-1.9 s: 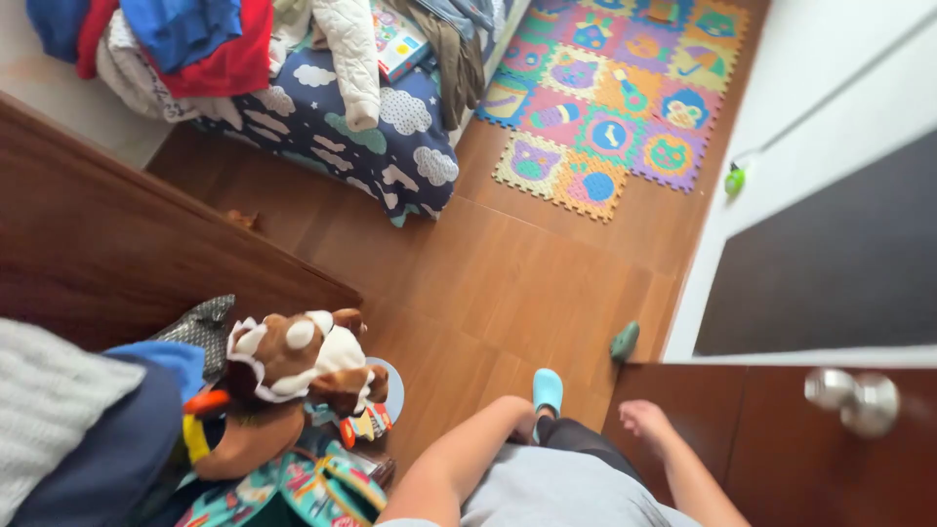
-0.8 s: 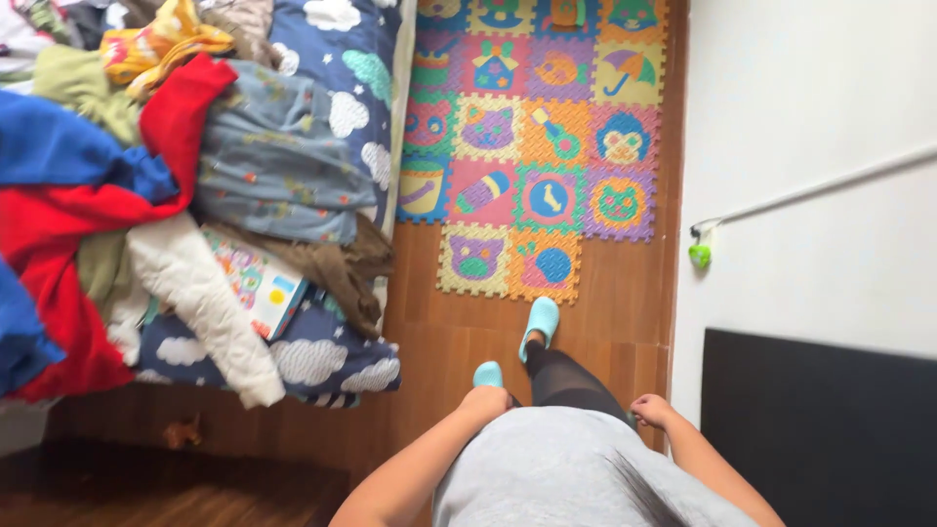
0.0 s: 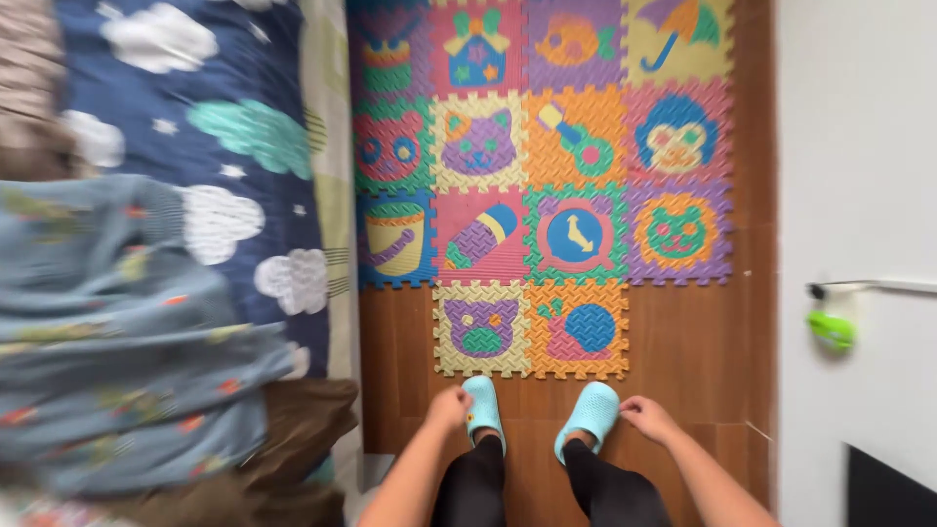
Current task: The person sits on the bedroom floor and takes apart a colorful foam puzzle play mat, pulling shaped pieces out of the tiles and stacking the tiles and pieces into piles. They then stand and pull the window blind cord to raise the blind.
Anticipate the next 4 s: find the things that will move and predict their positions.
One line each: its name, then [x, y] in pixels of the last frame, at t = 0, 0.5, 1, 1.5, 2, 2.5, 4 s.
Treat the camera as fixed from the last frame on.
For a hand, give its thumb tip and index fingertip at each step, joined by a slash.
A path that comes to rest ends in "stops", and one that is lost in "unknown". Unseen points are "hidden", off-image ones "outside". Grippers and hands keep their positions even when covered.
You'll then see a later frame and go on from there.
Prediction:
orange foam snail tile frame: [577, 329] [577, 329] [579, 307] [578, 304] [577, 315] [580, 314] [611, 258]
blue and pink foam snail pieces: [584, 329] [584, 329] [584, 306] [585, 306] [585, 323] [585, 316] [601, 319]
small green foam antenna piece: [545, 312] [545, 312] [546, 293] [545, 294] [544, 302] [548, 307] hidden
left hand: [474, 400]/[468, 402] [464, 351]/[448, 350] [494, 339]/[496, 301] [487, 324]/[513, 279] [482, 324]/[511, 280] [510, 323]/[538, 276] [561, 285]/[566, 273]
right hand: [621, 410]/[620, 406] [641, 339]/[662, 336] [617, 326]/[616, 323] [617, 329]/[616, 324] [619, 346]/[617, 342] [616, 339]/[621, 337] [680, 270]/[678, 268]

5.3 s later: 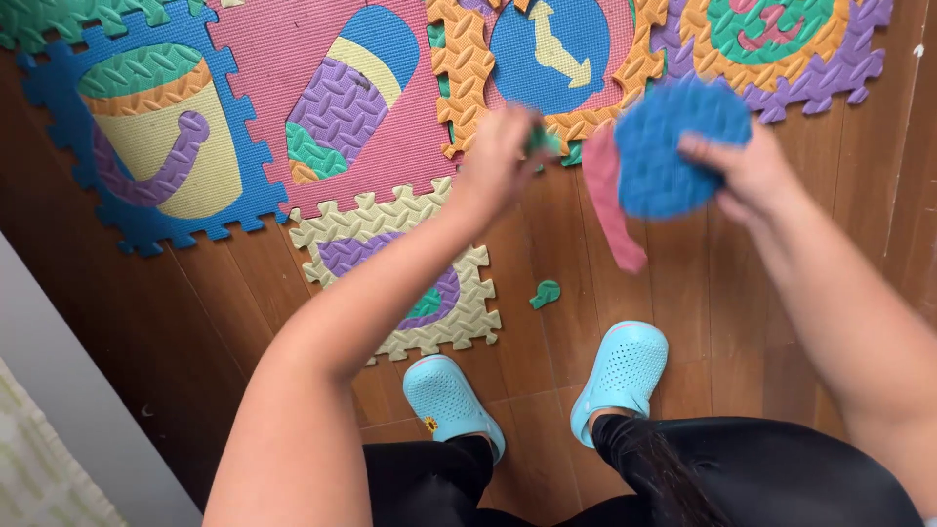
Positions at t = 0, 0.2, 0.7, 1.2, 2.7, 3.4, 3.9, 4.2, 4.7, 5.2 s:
blue and pink foam snail pieces: [671, 154] [617, 51] [596, 52] [596, 52] hidden hidden hidden hidden hidden hidden
small green foam antenna piece: [539, 141] [522, 26] hidden hidden hidden hidden hidden hidden hidden hidden
cream foam tile with purple bear: [392, 274] [392, 274] [392, 274] [389, 260] [662, 67] [617, 31] stops
blue foam bucket tile frame: [154, 129] [154, 129] [154, 129] [154, 129] [154, 129] [154, 129] [171, 163] [172, 154] [154, 246] [195, 205]
yellow foam bucket with purple handle: [158, 135] [158, 135] [158, 135] [158, 135] [158, 135] [158, 135] [158, 135] [158, 135] [158, 135] [194, 212]
left hand: [549, 161]/[544, 130] [527, 103]/[492, 36] [335, 228]/[277, 194] [332, 257]/[334, 258] [338, 191]/[298, 132] [278, 203]/[261, 174] [238, 212]/[223, 177] [221, 219]/[211, 183] [235, 296]/[217, 267] [187, 192]/[115, 215]
right hand: [680, 145]/[682, 110] [665, 93]/[703, 57] [556, 289]/[540, 278] [496, 199]/[513, 181] [767, 86]/[790, 9] [452, 217]/[416, 162] [408, 178]/[368, 131] [423, 182]/[394, 133] [431, 181]/[406, 136] [449, 181]/[418, 147]

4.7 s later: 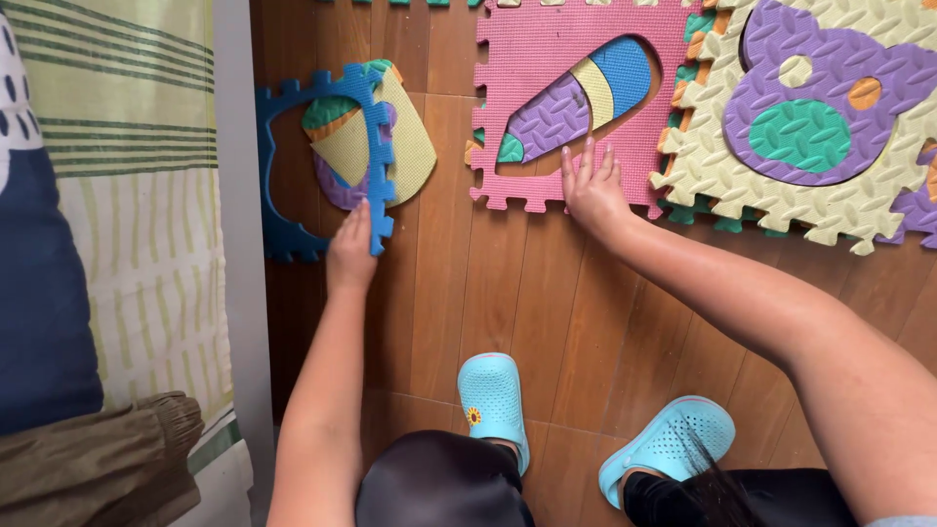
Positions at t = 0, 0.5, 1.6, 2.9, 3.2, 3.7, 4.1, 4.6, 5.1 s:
blue foam bucket tile frame: [325, 164] [358, 149] [391, 156] [390, 195] [615, 118] outside outside [935, 120] [935, 120]
yellow foam bucket with purple handle: [372, 141] [364, 148] [392, 138] [441, 241] [748, 215] outside [877, 119] stops
small blue foam sliver: hidden hidden hidden hidden [437, 233] [437, 233] [437, 233] [466, 216] [729, 230]
left hand: [365, 229]/[367, 198] [371, 133]/[308, 130] [425, 148]/[364, 96] [456, 231]/[410, 222] [666, 185]/[625, 126] [901, 76]/[806, 77] [825, 79]/[802, 15] [472, 233]/[455, 204] [673, 238]/[685, 216]
right hand: [567, 193]/[568, 148] [586, 197]/[573, 160] [581, 190]/[570, 159] [486, 278]/[480, 244] [703, 212]/[720, 179] [897, 170]/[934, 130] [894, 190]/[935, 178] [897, 199]/outside [730, 234]/[731, 186]

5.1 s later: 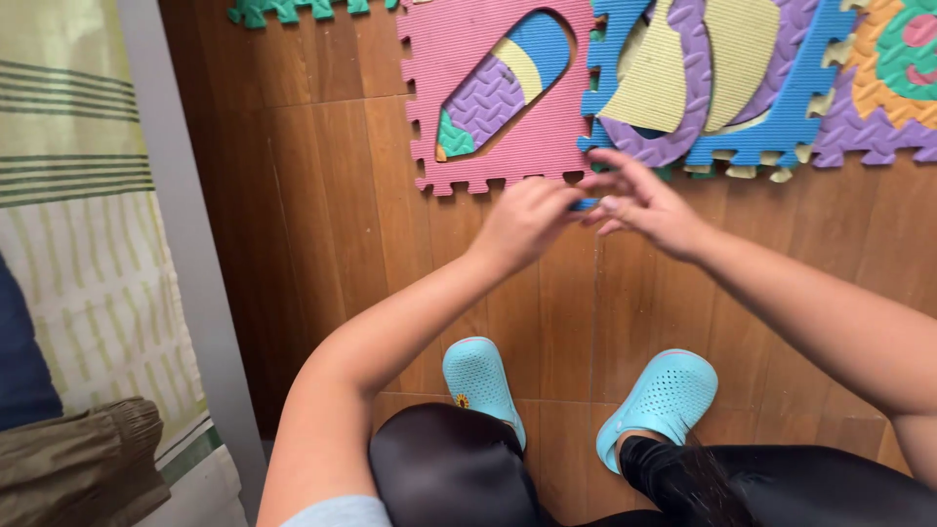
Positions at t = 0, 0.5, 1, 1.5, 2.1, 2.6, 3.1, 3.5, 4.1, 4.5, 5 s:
small blue foam sliver: [584, 203] [690, 37] [690, 37] [690, 37] [690, 37] [690, 37] [690, 37] hidden hidden hidden hidden
pink foam pencil tile frame: [501, 85] [501, 85] [501, 85] [501, 85] [501, 85] [501, 85] [501, 85] [501, 85] [501, 85] [510, 77] [448, 226]
purple foam pencil body with green tip: [483, 102] [483, 102] [472, 124] [501, 139] [500, 149] [503, 154] [503, 159] [565, 80] outside stops
blue and yellow foam pencil end: [533, 50] [533, 50] [533, 50] [533, 50] [520, 74] [506, 76] [504, 89] [726, 5] outside outside outside
left hand: [565, 213]/[567, 191] [475, 148]/[448, 115] [461, 162]/[446, 128] [495, 168]/[456, 135] [510, 174]/[445, 137] [514, 177]/[452, 144] [512, 181]/[465, 145] [557, 108]/[532, 81] [558, 110]/[534, 57] [499, 162]/[516, 124] [421, 291]/[438, 260]
right hand: [616, 196]/[609, 151] [677, 107]/[733, 61] [537, 207]/[521, 166] [538, 142]/[545, 125] [501, 131]/[552, 45] [500, 111]/[541, 54] [506, 114]/[529, 79] [692, 30]/outside [735, 58]/outside [600, 175]/[585, 101] [604, 176]/[591, 93]

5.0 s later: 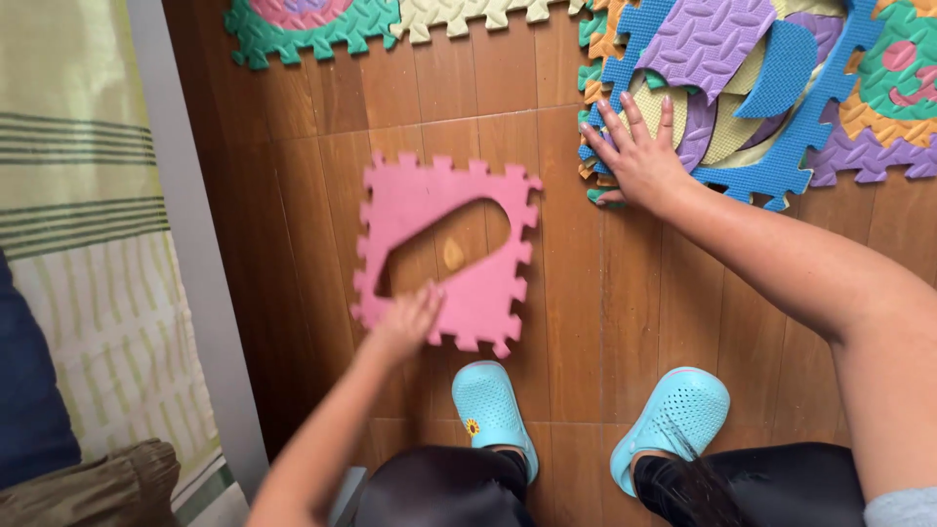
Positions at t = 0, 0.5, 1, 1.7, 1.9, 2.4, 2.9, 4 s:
pink foam pencil tile frame: [444, 252] [651, 83] [702, 35] [593, 81] stops
purple foam lion tile: [890, 76] [890, 76] [890, 76] [920, 66] outside outside outside [741, 96]
left hand: [420, 314]/[437, 284] [595, 179]/[631, 133] [682, 175]/[740, 71] [763, 127]/[795, 26] [768, 119]/[790, 17] [765, 112]/[782, 7] [735, 94]/[750, 11] [482, 240]/[495, 204]
right hand: [599, 202]/[583, 122] [718, 176]/[721, 153] [903, 98]/[922, 106] [864, 123]/[870, 121] [880, 126]/[910, 124] outside outside [720, 226]/[729, 166]

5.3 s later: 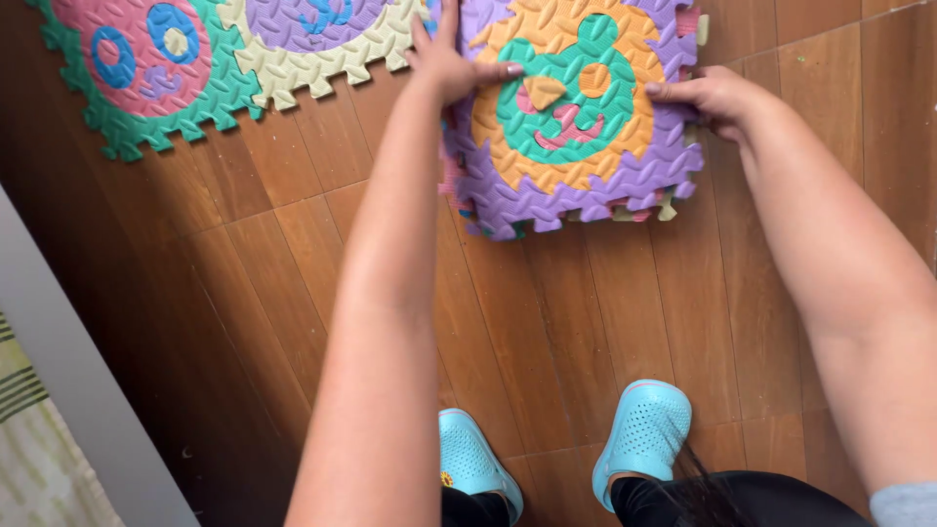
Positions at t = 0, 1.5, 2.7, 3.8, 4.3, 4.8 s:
blue foam bucket tile frame: [471, 220] [571, 223] [669, 55] stops
pink foam pencil tile frame: [454, 168] [640, 217] [745, 85] stops
small orange foam pencil tip: [543, 92] [640, 304] outside outside hidden hidden
purple foam lion tile: [567, 105] [660, 309] outside stops
small purple foam bell piece: hidden [606, 93] [617, 50] [657, 77] outside outside
pink foam monkey tile: hidden outside outside [682, 9] outside [817, 104]
left hand: [515, 74]/outside [532, 17]/outside outside [542, 36]/outside [553, 26]/outside [519, 14]/outside
right hand: [654, 91]/[657, 82] [703, 348]/[709, 313] [598, 40]/[662, 1] [664, 13]/[680, 23] outside outside

